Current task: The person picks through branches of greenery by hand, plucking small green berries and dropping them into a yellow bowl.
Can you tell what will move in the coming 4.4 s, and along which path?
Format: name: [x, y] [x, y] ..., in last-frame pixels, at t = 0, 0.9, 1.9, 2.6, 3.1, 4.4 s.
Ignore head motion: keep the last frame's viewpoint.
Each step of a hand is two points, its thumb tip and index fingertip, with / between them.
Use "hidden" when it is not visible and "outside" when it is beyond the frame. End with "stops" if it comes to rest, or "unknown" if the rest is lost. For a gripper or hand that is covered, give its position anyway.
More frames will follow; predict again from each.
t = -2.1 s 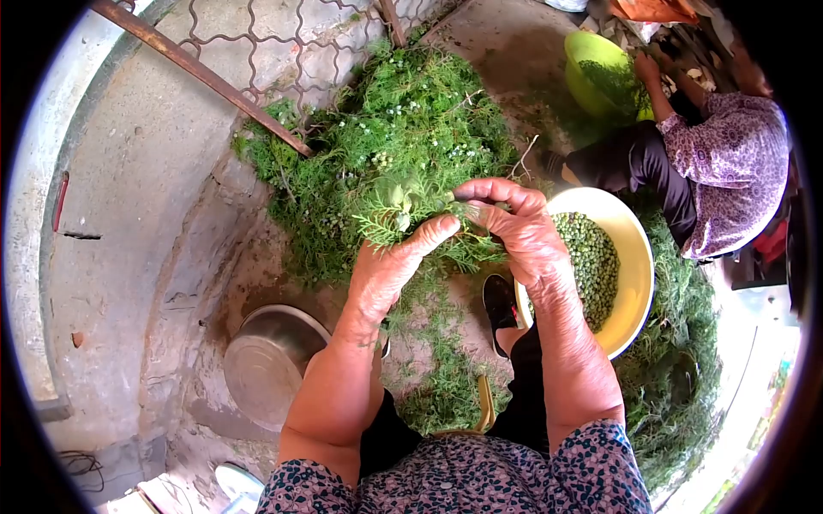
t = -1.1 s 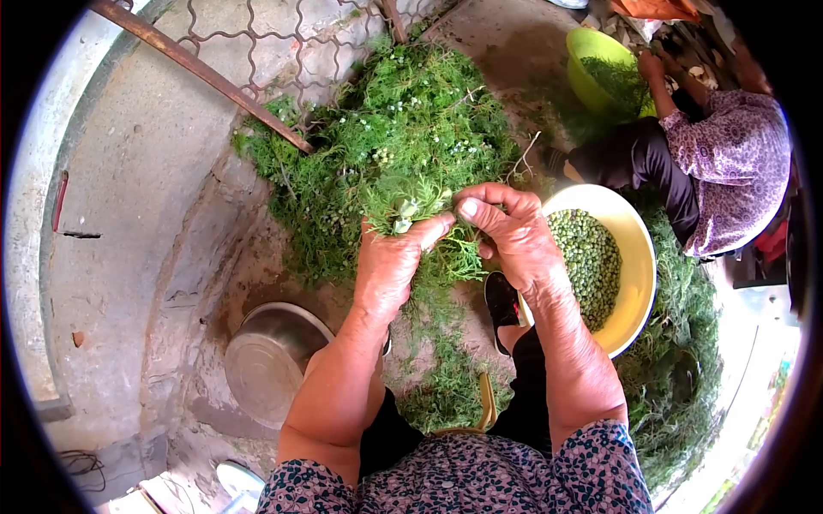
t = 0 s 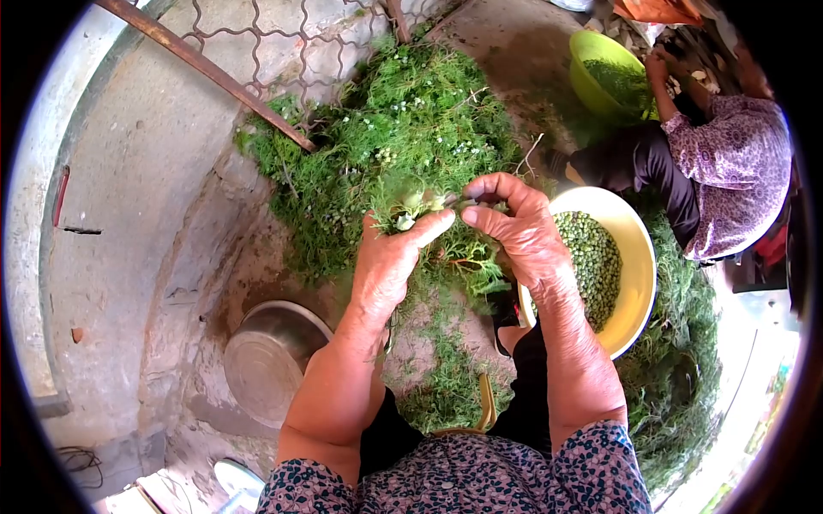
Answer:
leafy cypress branch: [431, 225] [441, 227] [451, 236] [430, 250] [485, 347] [489, 459]
left hand: [446, 213]/[434, 197] [422, 189]/[434, 170] [438, 209]/[416, 198] [439, 227]/[439, 215] [502, 314]/[504, 320] [475, 460]/[488, 437]
right hand: [465, 211]/[468, 198] [477, 197]/[469, 191] [465, 209]/[461, 199] [475, 220]/[467, 205] [521, 322]/[505, 294] [618, 401]/[614, 395]

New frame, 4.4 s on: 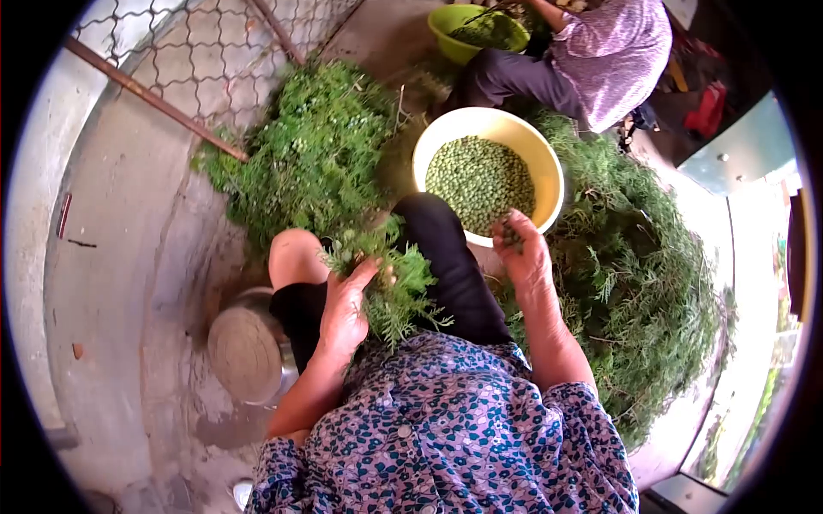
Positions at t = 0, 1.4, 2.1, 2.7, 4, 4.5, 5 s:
leafy cypress branch: [390, 276] [384, 297] [284, 299] [276, 308] [291, 297] [310, 313] [333, 336]
yellow bowl of green berries: [487, 176] [487, 176] [490, 179] [492, 180] [483, 221] [456, 226] [456, 226]
left hand: [372, 275]/[377, 251] [386, 268]/[387, 263] [277, 265]/[283, 256] [259, 305]/[271, 286] [279, 272]/[283, 254] [284, 291]/[283, 280] [317, 311]/[316, 297]
right hand: [518, 213]/[512, 212] [401, 246]/[399, 237] [494, 246]/[490, 246] [457, 241]/[464, 237] [490, 291]/[492, 287] [466, 260]/[468, 257] [379, 245]/[374, 235]

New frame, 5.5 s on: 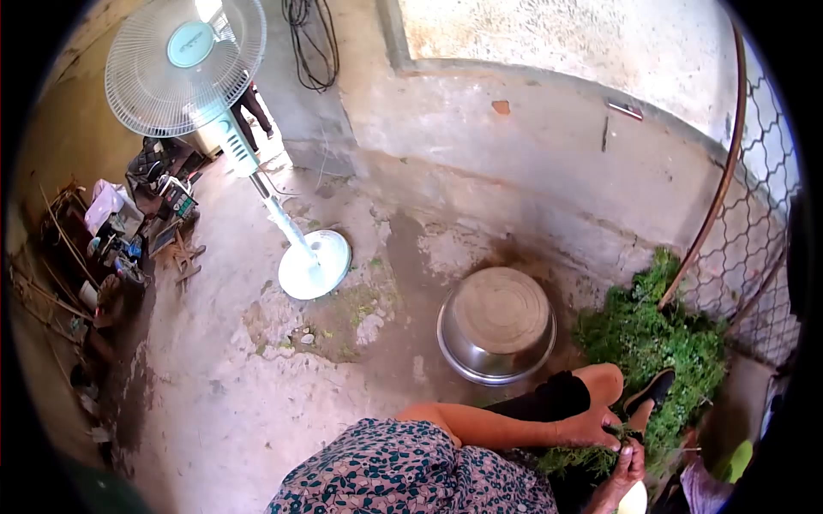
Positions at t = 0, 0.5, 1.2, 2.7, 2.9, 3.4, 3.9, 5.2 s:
leafy cypress branch: [585, 452] [590, 469] [621, 473] [610, 464] [622, 428] [630, 421] [644, 477] [627, 446]
left hand: [615, 446]/[614, 444] [619, 459]/[618, 457] [631, 467]/[638, 463] [627, 459]/[629, 458] [638, 416]/[638, 421] [648, 380]/[649, 393] [654, 407]/[655, 411] [608, 462]/[610, 462]
right hand: [630, 444]/[628, 436] [640, 458]/[631, 451] [633, 478]/[638, 472] [636, 495]/[634, 493] outside [617, 482]/[629, 477] [625, 469]/[627, 466] [596, 474]/[599, 469]

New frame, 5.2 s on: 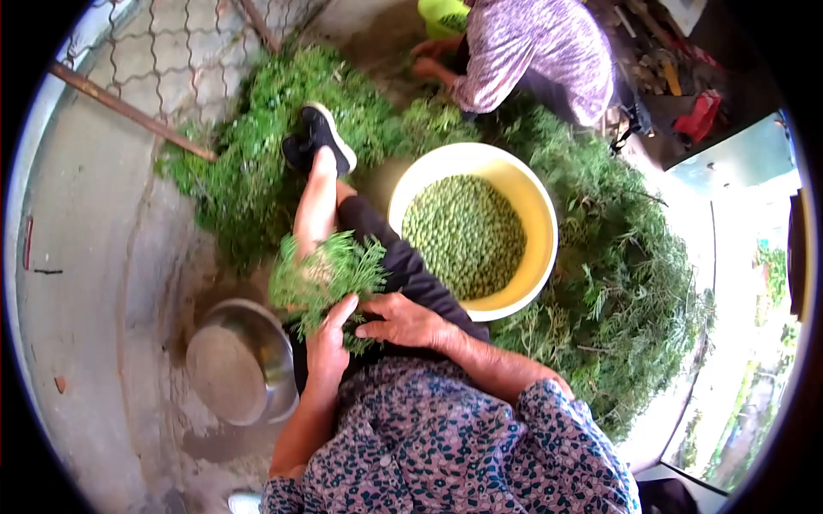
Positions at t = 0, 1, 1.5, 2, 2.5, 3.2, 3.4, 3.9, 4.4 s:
leafy cypress branch: [328, 276] [596, 242] hidden hidden hidden hidden hidden hidden hidden
left hand: [350, 304]/[352, 293] [382, 306]/[389, 297] [386, 309]/[390, 301] [390, 314]/[392, 306] [387, 313]/[388, 305] [382, 316]/[383, 306] [383, 315]/[385, 305] [385, 317]/[391, 308] [268, 263]/[273, 260]
right hand: [362, 334]/[359, 317] [586, 261]/[578, 264] [523, 287]/[519, 281] [471, 292]/[471, 280] [420, 308]/[423, 289] [419, 310]/[420, 292] [421, 308]/[424, 291] [422, 294]/[422, 281] [389, 258]/[387, 227]

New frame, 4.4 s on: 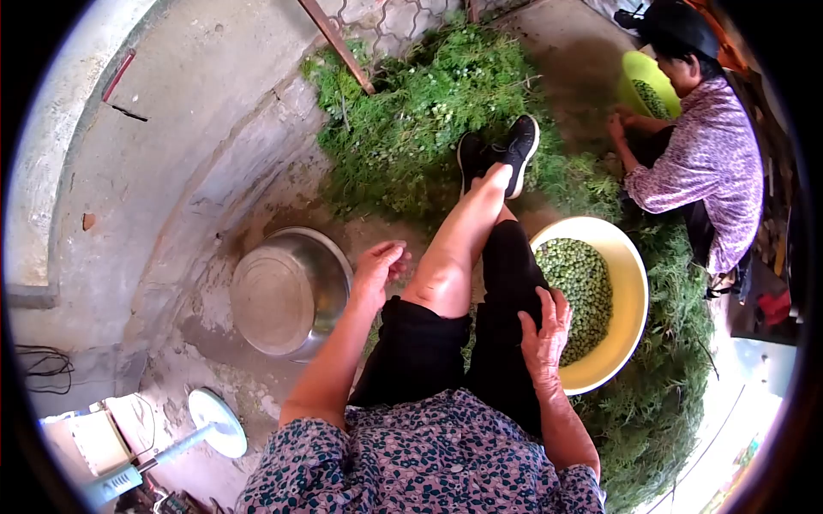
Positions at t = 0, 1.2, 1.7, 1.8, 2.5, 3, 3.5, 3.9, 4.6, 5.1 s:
thin cypress sprig with berries: hidden [391, 158] [403, 139] [406, 141] [385, 150] [450, 224] [500, 317] [493, 336] [513, 315] [503, 313]
left hand: [401, 246]/[405, 243] [417, 195]/[419, 184] [414, 148]/[404, 141] [416, 149]/[404, 141] [379, 138]/[379, 145] [422, 212]/[434, 210] [476, 306]/[483, 308] [468, 317]/[477, 315] [479, 301]/[501, 290] [480, 319]/[504, 300]
right hand: [525, 316]/[542, 290] [524, 305]/[537, 278] [525, 308]/[537, 278] [527, 308]/[538, 277] [522, 303]/[537, 276] [500, 272]/[509, 252] [507, 339]/[512, 323] [531, 356]/[524, 342] [498, 368]/[493, 360] [485, 352]/[499, 338]

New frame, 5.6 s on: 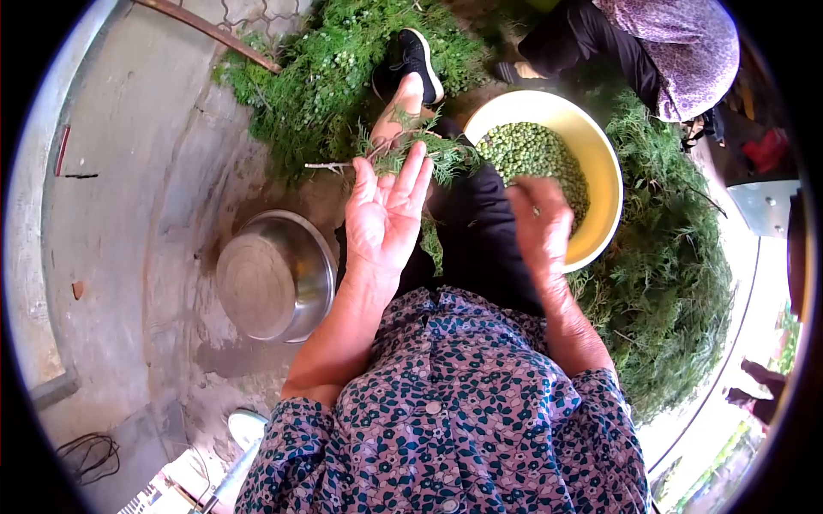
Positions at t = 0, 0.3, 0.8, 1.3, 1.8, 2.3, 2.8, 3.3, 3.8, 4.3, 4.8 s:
thin cypress sprig with berries: [409, 149] [431, 161] [476, 183] [458, 215] [418, 207] [432, 194] [445, 210] [447, 204] [453, 212] [451, 208] [444, 194]
left hand: [353, 160]/[387, 141] [373, 172]/[406, 164] [439, 227]/[442, 241] [451, 217]/[453, 210] [413, 196]/[410, 179] [431, 210]/[428, 194] [450, 224]/[451, 225] [445, 219]/[447, 213] [455, 226]/[457, 223] [446, 218]/[448, 215] [442, 200]/[446, 209]
right hand: [505, 200]/[514, 176] [455, 189]/[441, 177] [482, 185]/[477, 170] [439, 247]/[434, 221] [452, 244]/[445, 231] [459, 205]/[455, 187] [470, 212]/[461, 197] [503, 185]/[499, 176] [468, 226]/[465, 203] [505, 184]/[491, 182] [481, 204]/[478, 192]

